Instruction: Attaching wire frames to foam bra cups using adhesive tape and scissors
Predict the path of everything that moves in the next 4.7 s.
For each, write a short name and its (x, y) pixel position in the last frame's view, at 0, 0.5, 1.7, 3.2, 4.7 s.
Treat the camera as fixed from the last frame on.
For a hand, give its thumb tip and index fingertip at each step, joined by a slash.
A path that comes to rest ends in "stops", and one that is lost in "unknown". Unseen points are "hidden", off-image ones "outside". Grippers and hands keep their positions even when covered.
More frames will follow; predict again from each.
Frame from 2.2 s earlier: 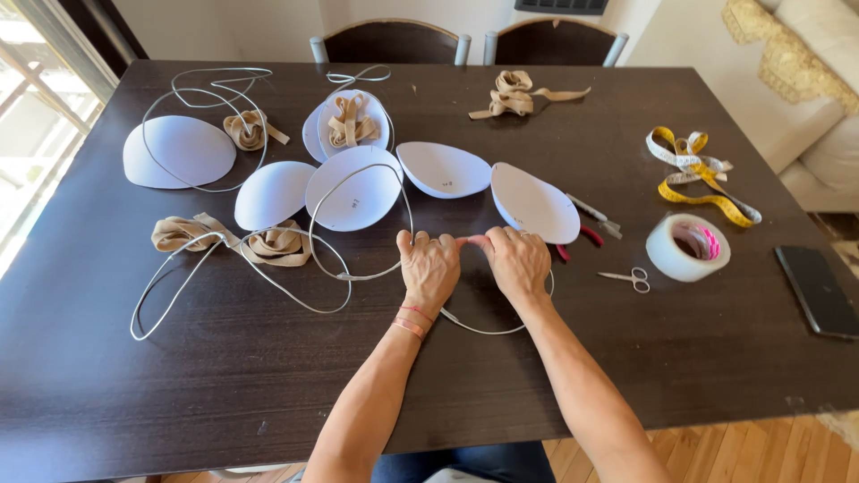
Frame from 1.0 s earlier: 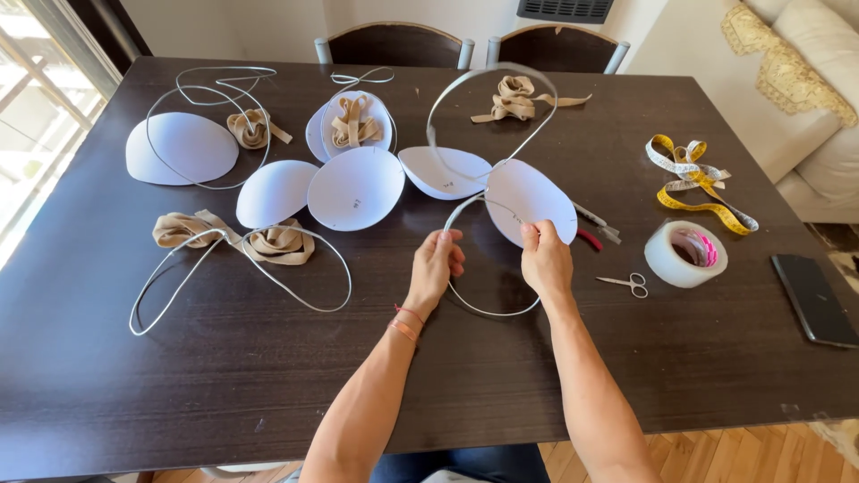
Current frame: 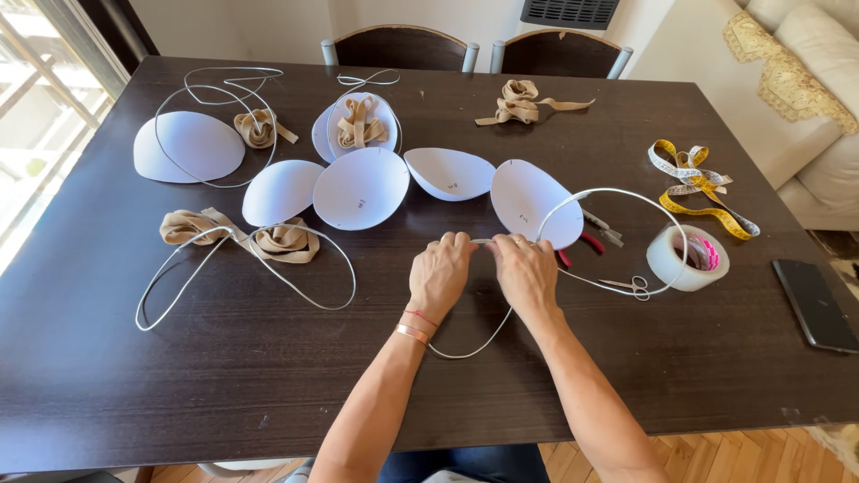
double-loop silver wire frame: (544, 258) (535, 258) (555, 259) (549, 228) (440, 209)
left hand: (475, 247)/(460, 251) (471, 249)/(454, 259) (478, 272)/(460, 261) (450, 236)/(456, 259) (429, 210)/(444, 204)
right hand: (486, 243)/(494, 242) (478, 247)/(489, 250) (478, 245)/(494, 244) (520, 228)/(548, 230) (562, 217)/(558, 210)

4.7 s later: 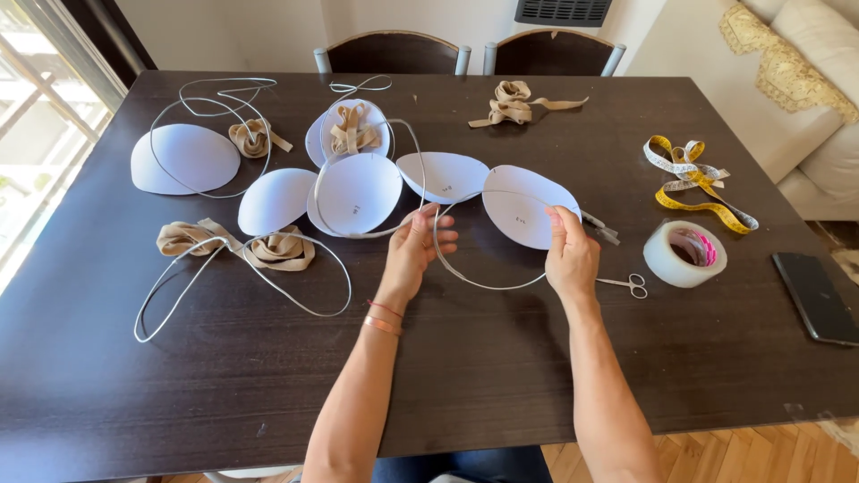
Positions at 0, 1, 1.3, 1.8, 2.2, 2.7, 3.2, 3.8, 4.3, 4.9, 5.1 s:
double-loop silver wire frame: (432, 212) (422, 226) (444, 218) (435, 231) (433, 238) stops
white foam bra cup: (530, 207) (530, 207) (530, 207) (530, 207) (530, 207) (511, 221) (502, 234) (503, 242) (504, 241) (500, 230) (502, 230)
left hand: (420, 212)/(437, 207) (425, 230)/(430, 224) (445, 225)/(453, 225) (444, 247)/(428, 246) (434, 243)/(432, 246) (443, 245)/(443, 243) (447, 255)/(450, 238) (446, 255)/(449, 247) (449, 256)/(449, 254) (445, 249)/(445, 252) (448, 249)/(448, 252)
right hand: (554, 216)/(550, 209) (549, 214)/(538, 200) (580, 213)/(567, 204) (572, 207)/(555, 198) (561, 226)/(607, 212) (573, 213)/(575, 200) (557, 217)/(558, 207) (554, 219)/(555, 213) (558, 212)/(558, 205) (578, 202)/(541, 192) (587, 205)/(545, 188)

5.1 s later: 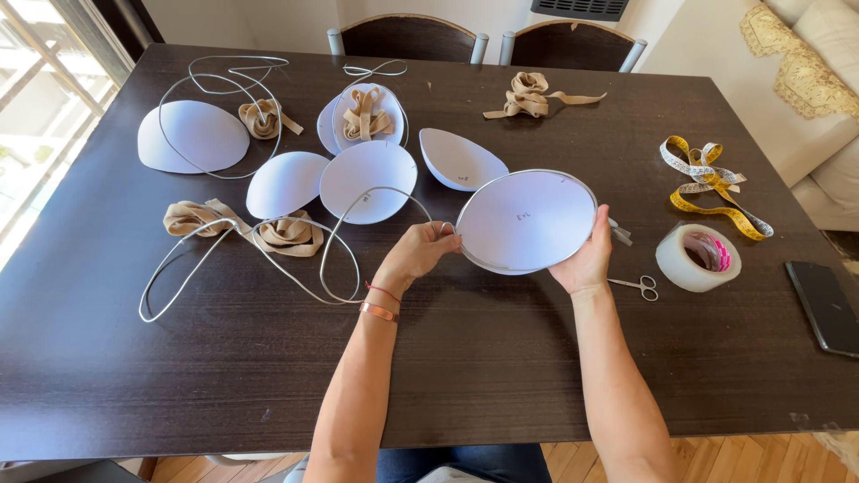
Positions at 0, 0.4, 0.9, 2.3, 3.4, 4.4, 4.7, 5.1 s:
double-loop silver wire frame: (451, 233) (454, 234) (455, 233) (453, 230) (455, 229) (460, 247) (464, 248) (466, 252)
white foam bra cup: (526, 223) (529, 220) (531, 220) (528, 219) (532, 219) (553, 201) stops
left hand: (462, 240)/(461, 244) (463, 240)/(462, 247) (465, 239)/(461, 247) (460, 242)/(450, 241) (460, 241)/(452, 241) (463, 253)/(462, 258) (469, 258)/(466, 264) (474, 243)/(473, 238)
right hand: (609, 202)/(566, 183) (619, 207)/(571, 180) (630, 223)/(559, 182) (632, 221)/(560, 183) (629, 220)/(561, 185) (581, 204)/(627, 173) (516, 219)/(522, 206) (508, 215)/(521, 223)

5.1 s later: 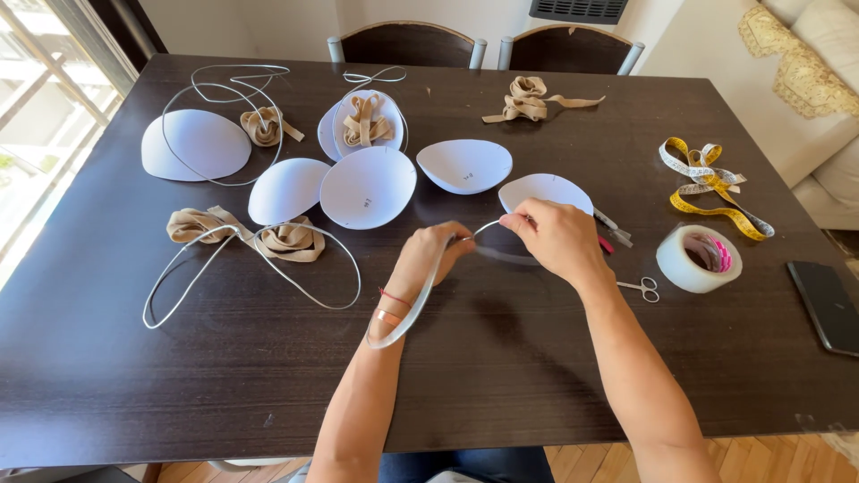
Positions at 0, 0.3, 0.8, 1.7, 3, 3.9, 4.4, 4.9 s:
double-loop silver wire frame: (463, 255) (472, 239) (488, 209) (520, 240) (506, 245) (524, 259) stops
left hand: (471, 246)/(471, 241) (480, 230)/(464, 207) (491, 229)/(502, 231) (479, 241)/(477, 243) (485, 240)/(463, 255) (484, 252)/(472, 250) (485, 250)/(461, 258) (496, 266)/(483, 249)
right hand: (504, 218)/(518, 226) (521, 231)/(512, 237) (478, 274)/(477, 264) (526, 236)/(522, 254) (494, 234)/(494, 263) (504, 249)/(502, 247) (501, 243)/(500, 257) (500, 247)/(500, 246)

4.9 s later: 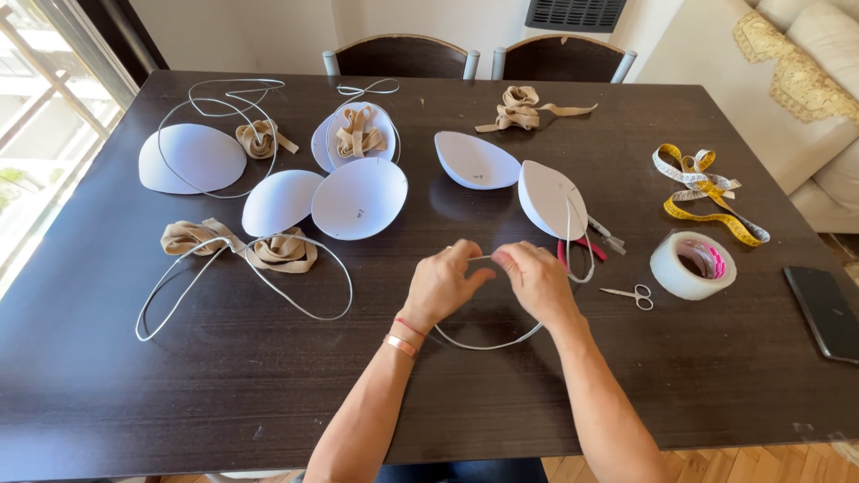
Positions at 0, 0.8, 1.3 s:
double-loop silver wire frame: (523, 271) (531, 266) (547, 241)
left hand: (490, 275)/(477, 258) (467, 258)/(451, 266) (436, 220)/(445, 236)
right hand: (494, 256)/(494, 255) (498, 239)/(499, 244) (633, 237)/(640, 222)

